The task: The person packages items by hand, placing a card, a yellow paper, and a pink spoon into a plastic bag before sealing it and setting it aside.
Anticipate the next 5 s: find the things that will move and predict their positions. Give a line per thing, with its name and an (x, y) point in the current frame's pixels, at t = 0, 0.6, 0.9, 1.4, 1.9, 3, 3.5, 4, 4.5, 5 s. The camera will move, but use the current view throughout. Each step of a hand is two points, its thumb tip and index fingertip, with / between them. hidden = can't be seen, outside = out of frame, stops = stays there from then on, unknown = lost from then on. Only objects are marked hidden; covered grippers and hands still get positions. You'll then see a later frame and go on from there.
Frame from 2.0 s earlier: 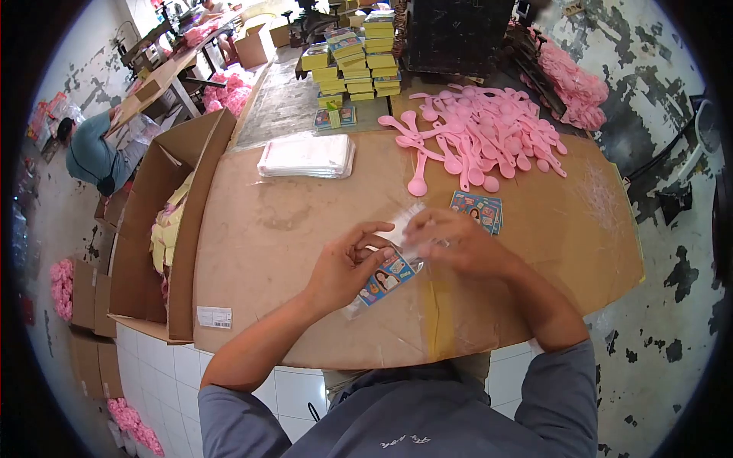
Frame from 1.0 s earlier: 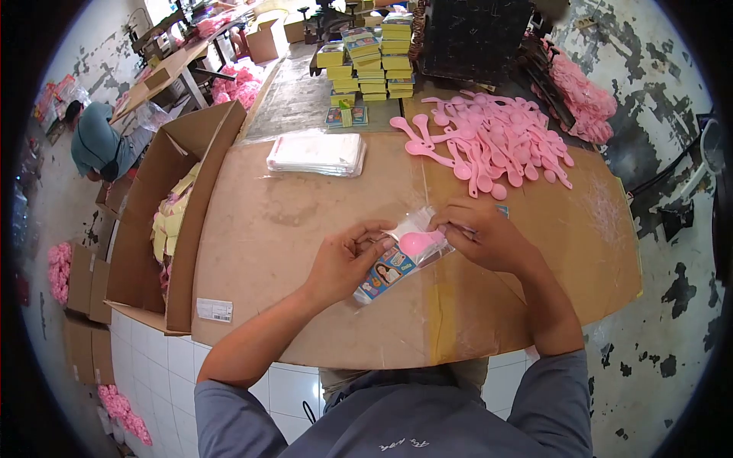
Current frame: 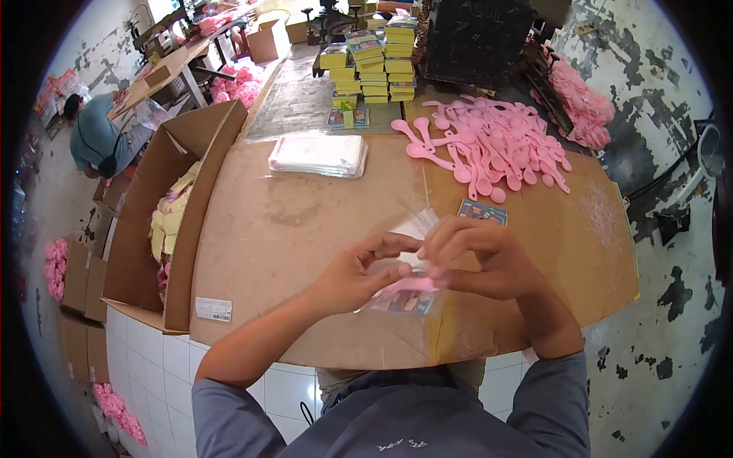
blue printed card with yellow back: (409, 300) (397, 288) (393, 287) (391, 298) (386, 289) (387, 284) (388, 288) (403, 268) (409, 264) (404, 267)
clear plastic bag: (405, 286) (397, 272) (392, 279) (390, 288) (386, 282) (387, 275) (389, 276) (403, 266) (410, 262) (405, 269)
pink plastic spoon: (410, 284) (399, 269) (387, 310) (375, 327) (381, 318) (393, 311) (401, 303) (409, 295) (415, 288) (410, 297)
left hand: (404, 268)/(415, 248) (409, 281)/(416, 249) (403, 264)/(406, 237) (402, 273)/(402, 235) (399, 260)/(400, 232) (372, 226)/(393, 226) (353, 220)/(384, 224) (390, 244)/(396, 236) (375, 247)/(389, 235) (382, 244)/(388, 238)
right hand: (435, 275)/(432, 268) (429, 256)/(419, 235) (429, 237)/(426, 220) (415, 241)/(416, 229) (595, 203)/(594, 187) (443, 262)/(440, 231) (416, 249)/(414, 245) (427, 244)/(421, 232) (433, 239)/(425, 234) (432, 245)/(425, 239)

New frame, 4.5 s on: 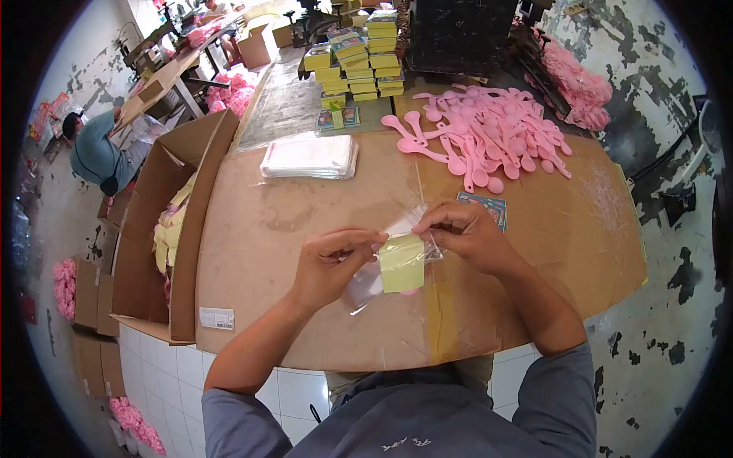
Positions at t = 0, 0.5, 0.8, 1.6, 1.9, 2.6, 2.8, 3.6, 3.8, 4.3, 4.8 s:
blue printed card with yellow back: (402, 264) (397, 268) (397, 267) (206, 151) hidden hidden hidden hidden hidden hidden hidden
clear plastic bag: (403, 262) (399, 269) (398, 268) (214, 148) hidden hidden hidden hidden hidden hidden hidden
pink plastic spoon: (408, 290) (403, 299) (402, 299) (237, 134) hidden hidden hidden hidden hidden hidden hidden
blue printed card with yellow back: (483, 210) (483, 210) (483, 210) (471, 217) (476, 211) (478, 211) (477, 212) (441, 238) (417, 264) (408, 261) (388, 285)
clear plastic bag: hidden hidden hidden (387, 260) (387, 260) (394, 252) (391, 252) (387, 277) (388, 284) (396, 275) (385, 286)
left hand: (367, 248)/(380, 236) (374, 245)/(380, 238) (375, 243)/(376, 233) (216, 180)/(222, 162) (359, 227)/(354, 215) (370, 248)/(369, 237) (361, 241)/(358, 238) (395, 259)/(396, 265) (401, 269)/(402, 269) (397, 260)/(400, 250) (394, 260)/(397, 247)
right hand: (425, 237)/(416, 233) (425, 243)/(418, 238) (422, 248)/(415, 227) (461, 213)/(453, 189) (477, 219)/(480, 197) (489, 210)/(489, 194) (489, 202)/(486, 189) (450, 230)/(444, 218) (435, 250)/(424, 240) (430, 250)/(425, 231) (425, 260)/(414, 245)

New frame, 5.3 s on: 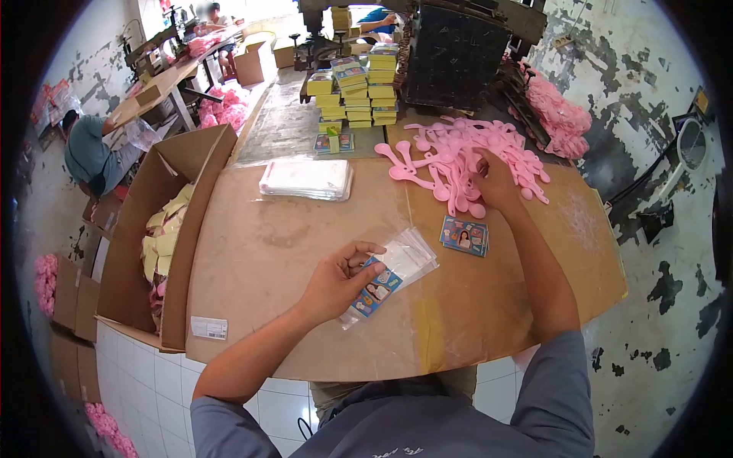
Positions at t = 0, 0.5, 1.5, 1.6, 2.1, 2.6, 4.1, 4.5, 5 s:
blue printed card with yellow back: (373, 289) (378, 291) (357, 310) (357, 313) (367, 316) (377, 319) (384, 296) (388, 293) (395, 294)
clear plastic bag: (376, 285) (380, 287) (366, 293) (363, 298) (387, 271) (375, 304) (387, 289) (389, 285) (398, 286)
pink plastic spoon: (480, 169) (412, 238) (355, 306) (354, 307) (395, 265) (382, 286) (384, 267) (387, 266) (393, 265)
left hand: (378, 263)/(382, 254) (384, 268)/(388, 257) (366, 268)/(389, 262) (366, 271)/(391, 264) (380, 288)/(390, 248) (375, 277)/(374, 239) (376, 261)/(383, 255) stops
right hand: (469, 176)/(472, 158) (412, 238)/(413, 192) (403, 267)/(387, 251) (401, 271)/(388, 261) (414, 255)/(408, 242) (389, 258)/(387, 243) (415, 276)/(409, 250) (411, 261)/(403, 255) (420, 260)/(411, 258)

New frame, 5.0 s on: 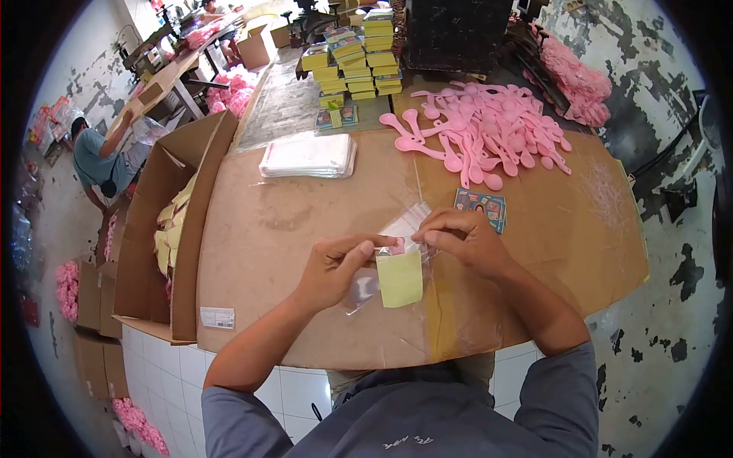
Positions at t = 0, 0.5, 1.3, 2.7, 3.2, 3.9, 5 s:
blue printed card with yellow back: (400, 279) (400, 279) (372, 236) hidden hidden hidden hidden
clear plastic bag: (400, 273) (400, 272) (372, 230) hidden hidden hidden hidden
pink plastic spoon: (396, 247) (397, 246) (362, 192) hidden hidden hidden hidden
blue printed card with yellow back: (480, 208) (480, 208) (480, 208) (422, 265) (427, 258) (429, 237) (377, 270)
clear plastic bag: hidden hidden (393, 259) (382, 257) (384, 254) (364, 258) (380, 269)
left hand: (376, 250)/(389, 239) (382, 248)/(393, 239) (352, 233)/(355, 225) (379, 243)/(374, 230) (375, 241)/(372, 220) (356, 221)/(352, 209) (386, 250)/(385, 224)
right hand: (426, 241)/(417, 238) (420, 242)/(412, 229) (433, 235)/(428, 219) (427, 260)/(422, 253) (433, 260)/(429, 252) (436, 243)/(432, 229) (441, 212)/(437, 204)

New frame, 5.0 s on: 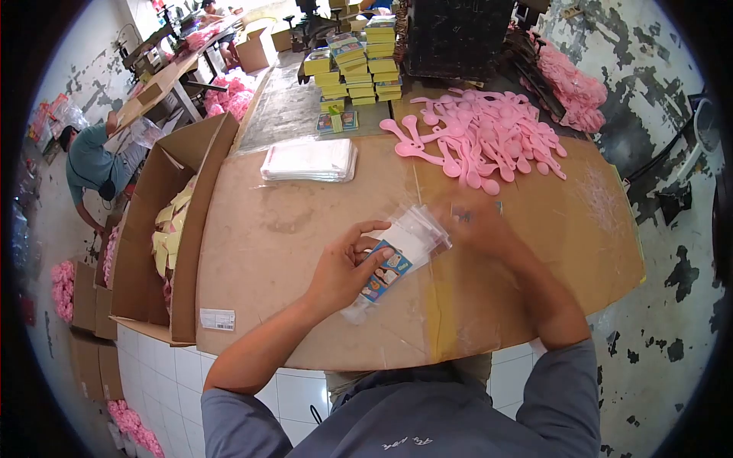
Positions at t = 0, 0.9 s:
right hand: (440, 216)/(437, 208) (453, 178)/(449, 166)

